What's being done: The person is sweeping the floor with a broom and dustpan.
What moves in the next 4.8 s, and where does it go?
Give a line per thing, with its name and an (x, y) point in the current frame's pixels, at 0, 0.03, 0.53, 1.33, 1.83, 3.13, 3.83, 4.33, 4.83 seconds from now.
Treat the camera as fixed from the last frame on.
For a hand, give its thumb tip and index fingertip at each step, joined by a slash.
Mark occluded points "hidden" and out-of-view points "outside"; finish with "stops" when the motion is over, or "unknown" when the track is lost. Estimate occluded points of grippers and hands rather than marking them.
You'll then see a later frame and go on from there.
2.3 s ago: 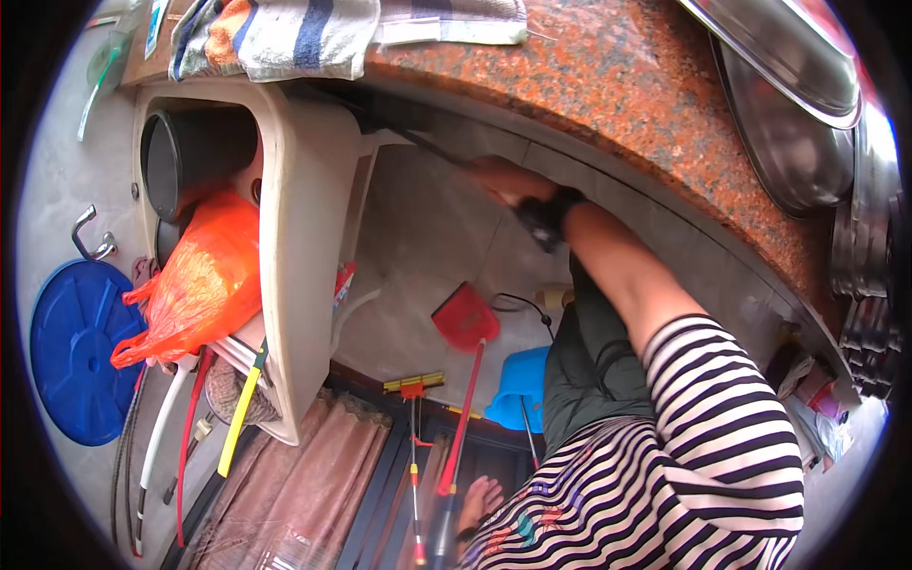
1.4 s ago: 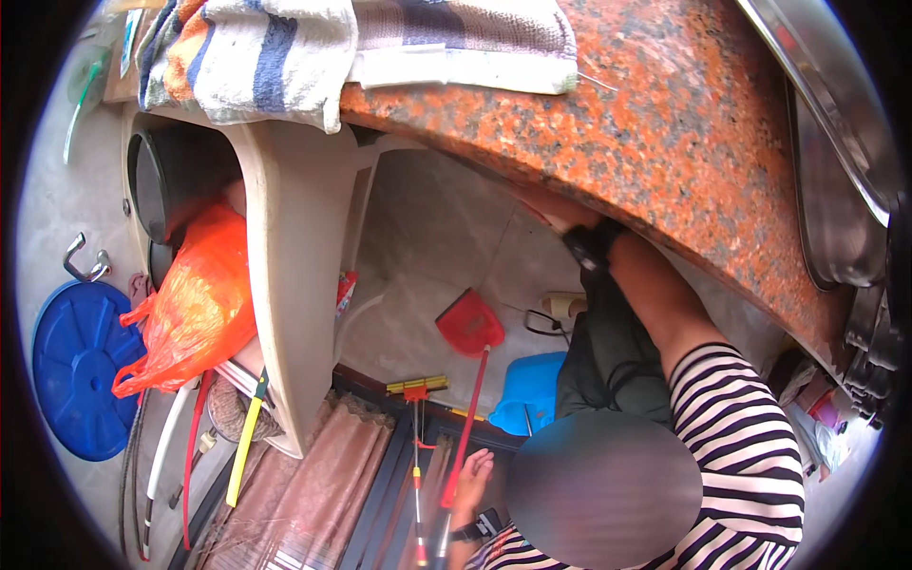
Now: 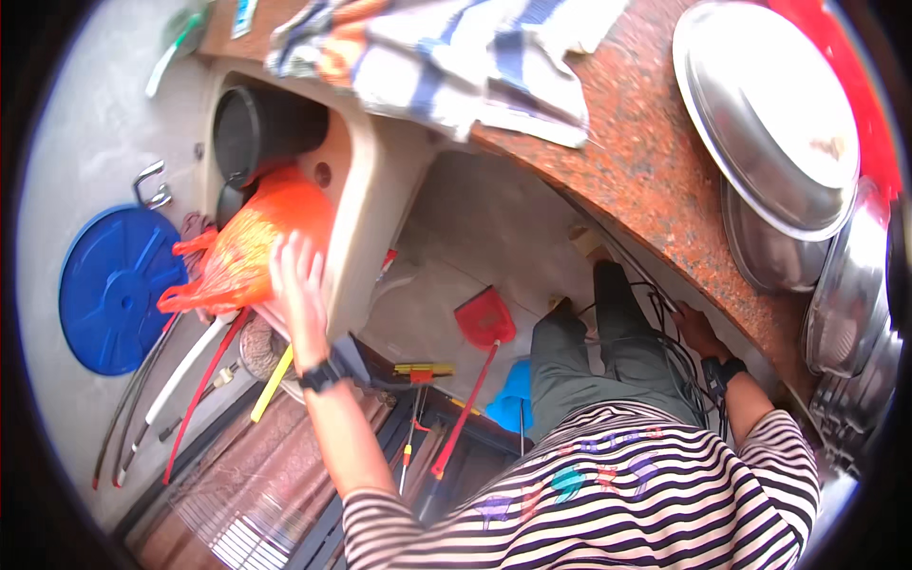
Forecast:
long-handled broom: (606, 239) (600, 233) (553, 214) (381, 216) (322, 132) (319, 110) stops
black plastic bucket: (264, 131) (264, 131) (264, 131) (272, 135) (286, 166) (281, 169) (288, 161) (295, 162) (301, 162)
left hand: (288, 258)/(285, 238) (279, 254)/(278, 232) (248, 173)/(270, 172) (286, 171)/(287, 174) (300, 207)/(297, 203) (295, 213)/(301, 211) (296, 212)/(296, 212) (295, 211)/(288, 207) (281, 218)/(274, 211)
right hand: (676, 311)/(674, 301) (676, 311)/(674, 301) (664, 327)/(663, 297) (431, 222)/(443, 204) (358, 134)/(374, 113) (415, 124)/(439, 125) (282, 127)/(299, 93) (301, 117)/(292, 100) (317, 119)/(316, 101)

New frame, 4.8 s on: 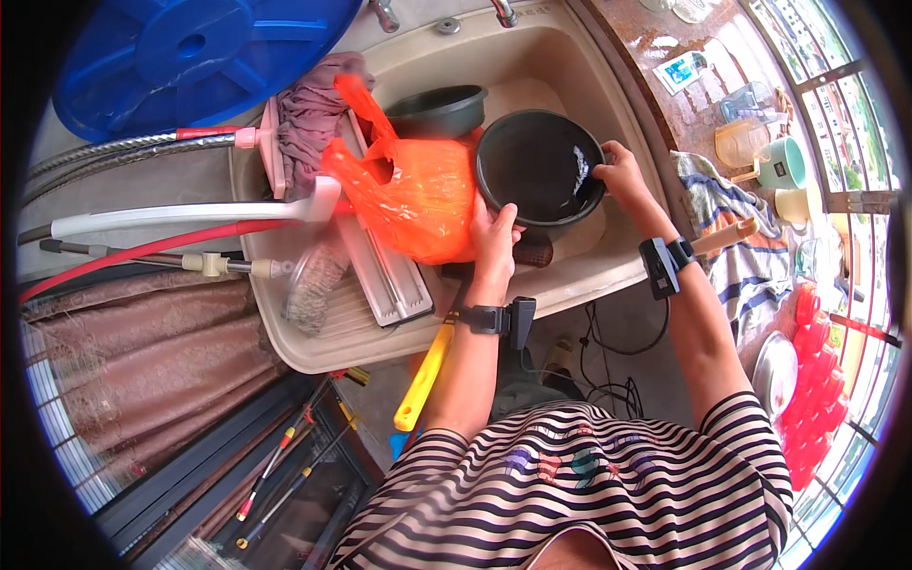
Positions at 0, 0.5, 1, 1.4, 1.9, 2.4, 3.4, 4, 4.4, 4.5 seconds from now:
black plastic bucket: (539, 171) (566, 166) (617, 293) (622, 432) (611, 420) (612, 369) (603, 444) (543, 436) (565, 438) (568, 440)
left hand: (511, 205)/(495, 184) (528, 196)/(506, 163) (566, 361)/(542, 294) (578, 467)/(572, 427) (587, 421)/(586, 399) (595, 358)/(592, 343) (579, 457)/(561, 432) (519, 438)/(499, 417) (542, 461)/(518, 437) (546, 463)/(523, 440)
right hand: (594, 169)/(596, 152) (635, 170)/(638, 149) (691, 290)/(698, 266) (673, 428)/(680, 411) (642, 432)/(656, 414) (647, 378)/(653, 357) (640, 434)/(646, 411) (583, 411)/(579, 396) (604, 429)/(607, 402) (608, 431)/(611, 403)

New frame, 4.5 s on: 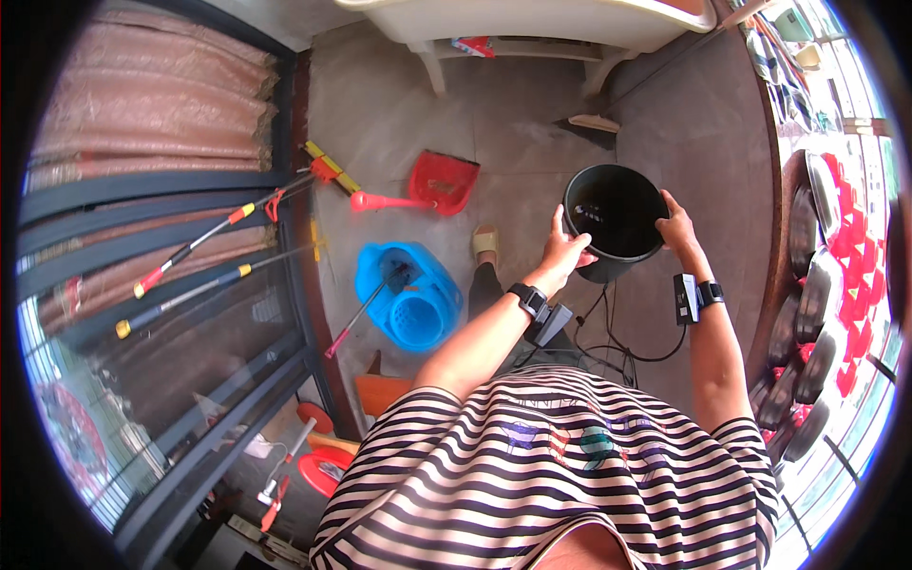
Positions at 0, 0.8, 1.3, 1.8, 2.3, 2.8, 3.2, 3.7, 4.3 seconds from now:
red long-handled dustpan: (440, 192) (440, 192) (440, 192) (440, 192) (437, 190) (438, 194) (468, 202) (472, 212) (439, 216)
black plastic bucket: (614, 219) (618, 276) (570, 280) (553, 256) (610, 262) (605, 278) (575, 247) (624, 255) (638, 246)
left hand: (588, 235)/(557, 208) (589, 291)/(571, 263) (551, 284)/(530, 255) (449, 241)/(418, 223) (390, 197)/(357, 182) (401, 205)/(397, 195) (424, 217)/(425, 209) (419, 227)/(419, 219) (385, 221)/(379, 215)
right hand: (660, 222)/(663, 189) (659, 281)/(665, 246) (565, 328)/(562, 304) (552, 253)/(545, 227) (609, 265)/(603, 247) (600, 276)/(594, 265) (568, 255)/(561, 252) (606, 251)/(600, 242) (637, 228)/(631, 211)

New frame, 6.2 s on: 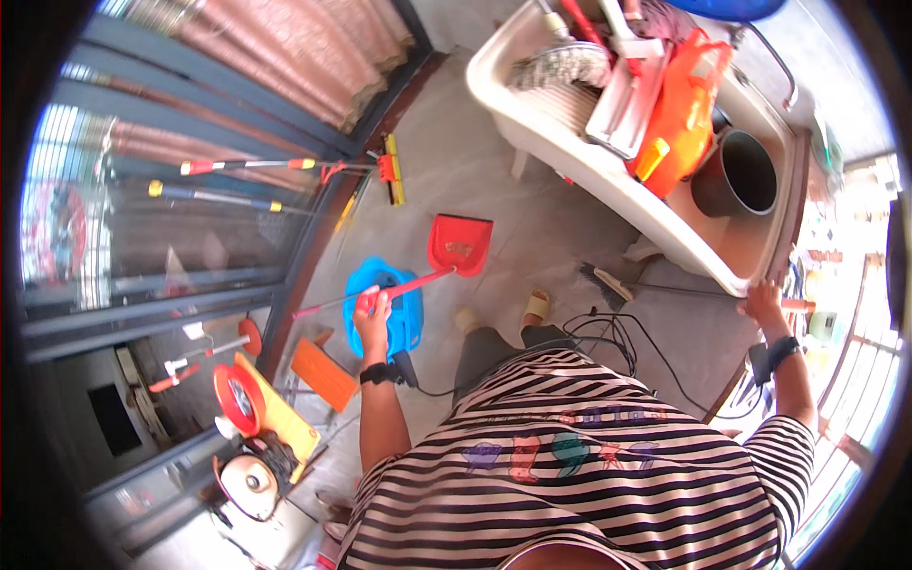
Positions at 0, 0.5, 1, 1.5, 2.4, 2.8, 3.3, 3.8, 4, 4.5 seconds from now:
long-handled broom: (691, 291) (663, 309) (577, 298) (478, 184) (414, 95) (406, 90) (439, 81) (447, 64) (463, 59) (456, 51)
red long-handled dustpan: (457, 255) (395, 261) (365, 247) (353, 216) (328, 114) (322, 92) (333, 61) (345, 45) (350, 42) (367, 42)
left hand: (382, 295)/(377, 289) (357, 279)/(355, 276) (349, 254)/(346, 254) (333, 222)/(333, 221) (291, 151)/(291, 150) (284, 124)/(284, 123) (292, 89)/(291, 87) (298, 69)/(297, 68) (301, 62)/(301, 62) (311, 56)/(311, 57)
right hand: (740, 308)/(750, 289) (720, 335)/(721, 331) (641, 371)/(642, 361) (505, 234)/(514, 236) (413, 91)/(417, 96) (401, 82)/(401, 87) (426, 78)/(431, 80) (446, 55)/(445, 59) (456, 52)/(456, 56) (455, 43)/(457, 45)

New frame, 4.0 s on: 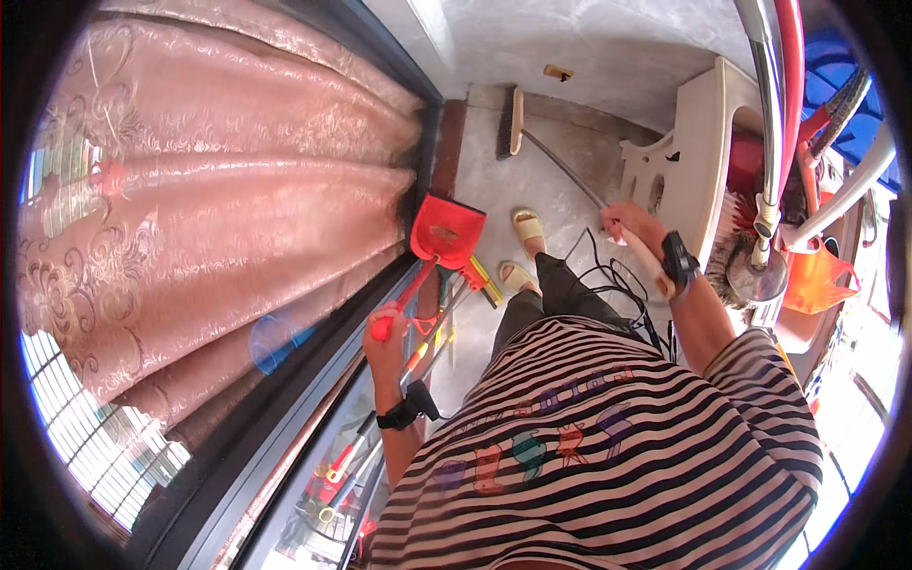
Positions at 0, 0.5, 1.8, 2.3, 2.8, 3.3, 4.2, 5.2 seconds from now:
long-handled broom: (581, 185) (564, 166) (554, 279) (640, 316) (649, 369) (717, 343) (676, 426) (719, 411)
red long-handled dustpan: (443, 241) (473, 232) (469, 290) (498, 304) (564, 360) (599, 408) (616, 450) (667, 417)
left hand: (400, 317)/(395, 314) (409, 302)/(406, 301) (394, 333)/(392, 328) (417, 354)/(414, 350) (469, 453)/(461, 445) (527, 469)/(522, 465) (572, 480)/(570, 478) (624, 443)/(621, 440)
right hand: (602, 211)/(608, 222) (593, 192)/(601, 200) (585, 312)/(582, 310) (642, 353)/(642, 356) (665, 390)/(662, 382) (726, 366)/(728, 368) (694, 451)/(694, 439) (717, 438)/(716, 431)

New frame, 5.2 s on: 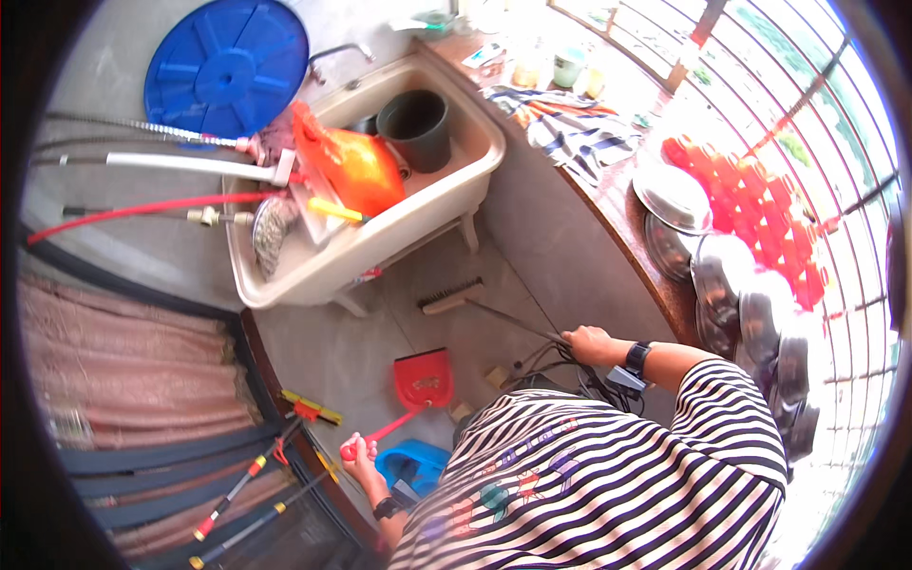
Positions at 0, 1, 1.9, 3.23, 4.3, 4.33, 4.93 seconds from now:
long-handled broom: (522, 325) (562, 403) (521, 332) (466, 300) (559, 367) (561, 362) (540, 283)
red long-handled dustpan: (425, 389) (429, 403) (431, 395) (395, 396) (404, 401) (406, 401) (453, 380)
left hand: (358, 439)/(354, 438) (359, 421)/(357, 417) (354, 434)/(356, 438) (365, 468)/(366, 461) (356, 450)/(358, 443) (356, 449)/(358, 441) (361, 436)/(362, 433)
right hand: (576, 347)/(568, 342) (598, 460)/(601, 437) (549, 368)/(550, 367) (504, 334)/(505, 323) (601, 445)/(601, 429) (601, 437)/(600, 424) (562, 341)/(562, 339)

